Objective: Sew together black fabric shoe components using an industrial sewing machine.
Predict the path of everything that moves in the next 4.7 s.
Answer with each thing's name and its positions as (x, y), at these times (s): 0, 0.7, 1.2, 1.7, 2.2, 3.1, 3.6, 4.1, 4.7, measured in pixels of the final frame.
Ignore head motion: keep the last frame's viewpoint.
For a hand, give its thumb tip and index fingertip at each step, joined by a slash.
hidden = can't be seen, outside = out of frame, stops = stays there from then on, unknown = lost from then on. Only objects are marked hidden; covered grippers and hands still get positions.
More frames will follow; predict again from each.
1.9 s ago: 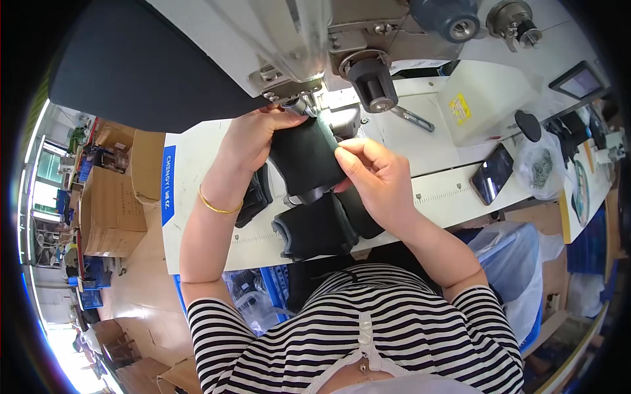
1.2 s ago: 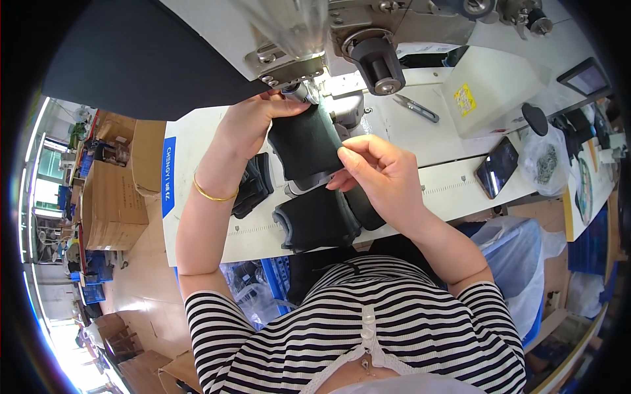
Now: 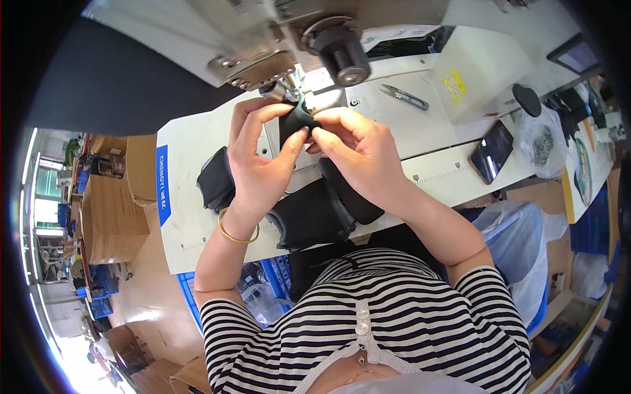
black fabric shoe piece with grey edge: (295, 121) (296, 115) (294, 114) (292, 111) (292, 105) (289, 99) (288, 98) (283, 111) (210, 173)
left hand: (298, 133)/(287, 108) (299, 158)/(307, 130) (302, 146)/(312, 132) (298, 151)/(302, 127) (289, 133)/(292, 109) (290, 112)/(289, 100) (289, 108)/(290, 99) (283, 113)/(278, 97) (268, 189)/(255, 167)
right hand: (321, 130)/(316, 123) (322, 132)/(316, 139) (323, 130)/(319, 138) (319, 129)/(318, 140) (320, 126)/(314, 136) (313, 142)/(308, 150) (319, 151)/(316, 158) (367, 156)/(376, 136) (367, 161)/(371, 137)

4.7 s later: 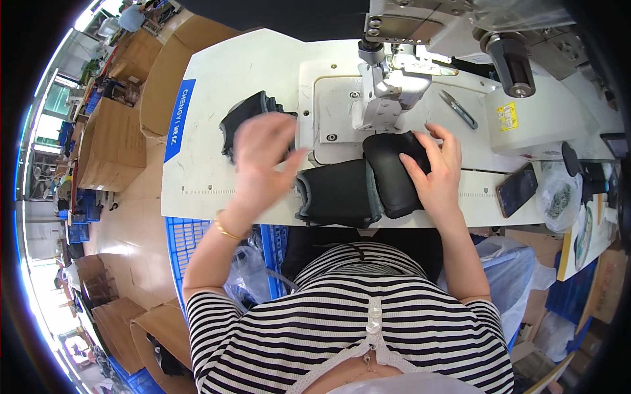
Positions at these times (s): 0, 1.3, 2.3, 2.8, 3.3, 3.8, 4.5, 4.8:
black fabric shoe piece with grey edge: (334, 192) (364, 180) (358, 130) (357, 118) (357, 118) (356, 117) (359, 112) (357, 110)
left hand: (301, 153)/(296, 125) (370, 145)/(371, 141) (358, 88)/(359, 81) (358, 73)/(358, 66) (360, 74)/(363, 59) (359, 71)/(361, 60) (357, 75)/(356, 65) (366, 76)/(366, 69)
right hand: (408, 156)/(420, 134) (391, 163)/(391, 151) (394, 134)/(389, 136) (396, 116)/(388, 120) (396, 117)/(386, 121) (394, 118)/(384, 121) (394, 132)/(381, 134) (391, 133)/(379, 134)

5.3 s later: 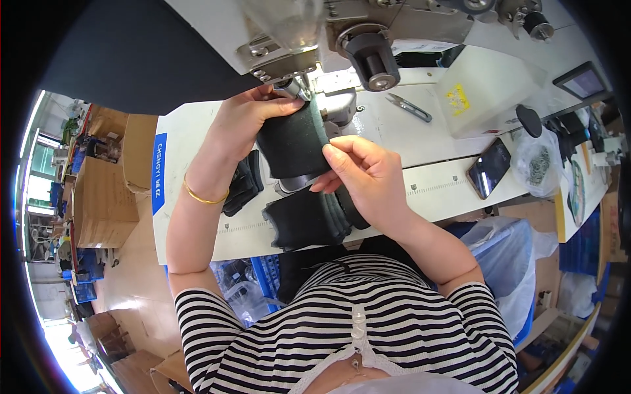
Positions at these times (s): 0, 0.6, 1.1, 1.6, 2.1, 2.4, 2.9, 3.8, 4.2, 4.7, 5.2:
black fabric shoe piece with grey edge: (294, 139) (290, 128) (310, 121) (310, 114) (311, 114) (312, 111) (307, 111) (298, 100) (297, 99) (299, 99) (241, 112)
left hand: (295, 101)/(293, 93) (290, 91)/(295, 77) (308, 137)/(293, 111) (310, 142)/(310, 127) (310, 150)/(320, 136) (312, 152)/(320, 137) (298, 141)/(310, 130) (294, 111)/(298, 98) (289, 110)/(295, 97) (295, 110)/(299, 102) (223, 126)/(226, 93)
right hand: (328, 151)/(319, 152) (326, 128)/(317, 137) (327, 133)/(318, 133) (335, 134)/(327, 135) (335, 134)/(327, 140) (333, 135)/(330, 145) (329, 130)/(324, 145) (320, 137)/(312, 148) (314, 144)/(308, 155) (314, 156)/(308, 165) (360, 174)/(378, 145)

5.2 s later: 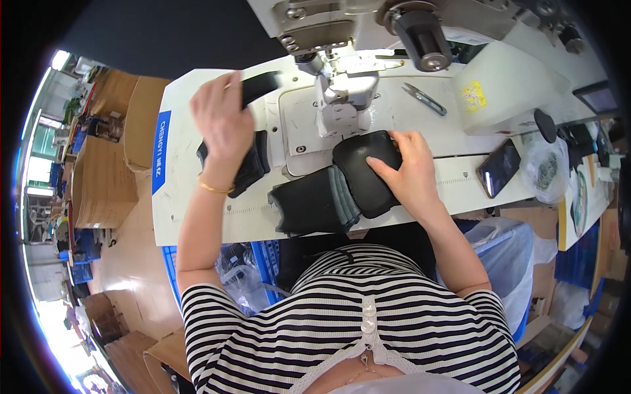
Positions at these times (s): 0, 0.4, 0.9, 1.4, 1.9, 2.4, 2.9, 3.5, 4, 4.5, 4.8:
black fabric shoe piece with grey edge: (256, 88) (222, 145) (216, 147) (216, 147) (216, 147) (216, 147) (216, 147) hidden hidden hidden hidden
black fabric shoe piece with grey edge: (307, 203) (307, 203) (326, 202) (326, 203) (341, 192) (345, 184) (348, 180) (333, 156) (324, 144) (319, 129) (320, 128)
black leather shoe piece: (367, 172) (367, 172) (372, 173) (369, 173) (371, 183) (366, 178) (368, 176) (352, 185) (336, 188) (328, 175) (329, 175)
left hand: (235, 103)/(241, 68) (231, 159)/(224, 135) (324, 180)/(318, 170) (322, 185)/(324, 177) (334, 166)/(333, 161) (335, 161)/(331, 155) (344, 156)/(339, 144) (314, 125)/(312, 115) (316, 105)/(315, 97) (316, 85)/(314, 77) (319, 88)/(317, 78)
right hand: (373, 162)/(393, 135) (386, 157)/(397, 136) (403, 145)/(409, 142) (396, 150)/(397, 142) (363, 168)/(360, 155) (361, 166)/(358, 155) (360, 159)/(359, 147) (364, 160)/(359, 151) (360, 147)/(358, 147) unknown

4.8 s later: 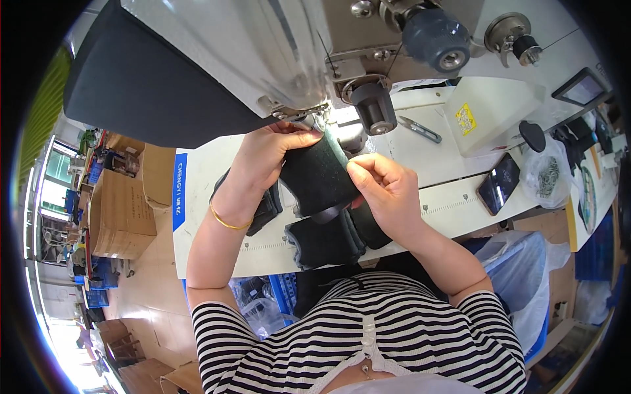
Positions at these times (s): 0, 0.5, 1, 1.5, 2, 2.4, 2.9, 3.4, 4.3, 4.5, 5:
black fabric shoe piece with grey edge: (317, 173) (315, 170) (318, 169) (313, 166) (309, 156) (311, 151) (322, 146) (317, 140) (318, 139) (322, 138) (316, 137)
black leather shoe piece: (328, 214) (322, 210) (322, 208) (317, 202) (312, 187) hidden hidden hidden hidden hidden hidden
left hand: (314, 136)/(312, 126) (310, 133)/(310, 119) (308, 139)/(309, 124) (307, 132)/(305, 119) (293, 119)/(296, 94) (295, 121)/(282, 104) (332, 170)/(309, 137) (321, 165)/(322, 147) (319, 171)/(330, 161) (314, 170)/(324, 153) (310, 161)/(321, 152)
right hand: (352, 168)/(345, 172) (348, 166)/(341, 170) (350, 180)/(340, 184) (346, 177)/(339, 178) (338, 159)/(330, 163) (333, 154)/(328, 152) (338, 164)/(337, 150) (337, 163)/(334, 155) (341, 160)/(337, 166) (340, 159)/(337, 166) (336, 155)/(330, 161)

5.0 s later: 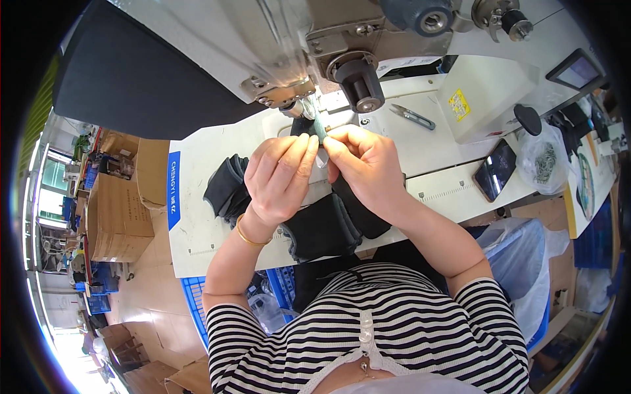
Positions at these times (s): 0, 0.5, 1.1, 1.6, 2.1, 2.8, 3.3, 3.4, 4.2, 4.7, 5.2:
black fabric shoe piece with grey edge: (307, 126) (309, 121) (306, 120) (305, 116) (286, 129) (223, 179) hidden hidden hidden hidden hidden
stack of black shoe pieces: (228, 188) (228, 188) (228, 188) (228, 188) (228, 188) (228, 188) (235, 194) (240, 192) (224, 213) (225, 204) (353, 266)
left hand: (301, 151)/(312, 141) (299, 148)/(305, 124) (295, 128)/(301, 117) (296, 127)/(303, 118) (275, 134)/(281, 122) (221, 194)/(210, 176) (219, 181)/(231, 179) (230, 187)/(236, 181) (247, 230)/(202, 193) (249, 217)/(232, 200) (317, 280)/(307, 241)
right hand: (327, 144)/(322, 150) (330, 148)/(320, 152) (324, 160)/(317, 166) (316, 182)/(315, 188) (327, 224)/(323, 225) (298, 223)/(296, 219) (238, 166)/(254, 174) (232, 174)/(247, 177) (256, 215)/(231, 157) (257, 215)/(234, 164) (354, 309)/(382, 232)

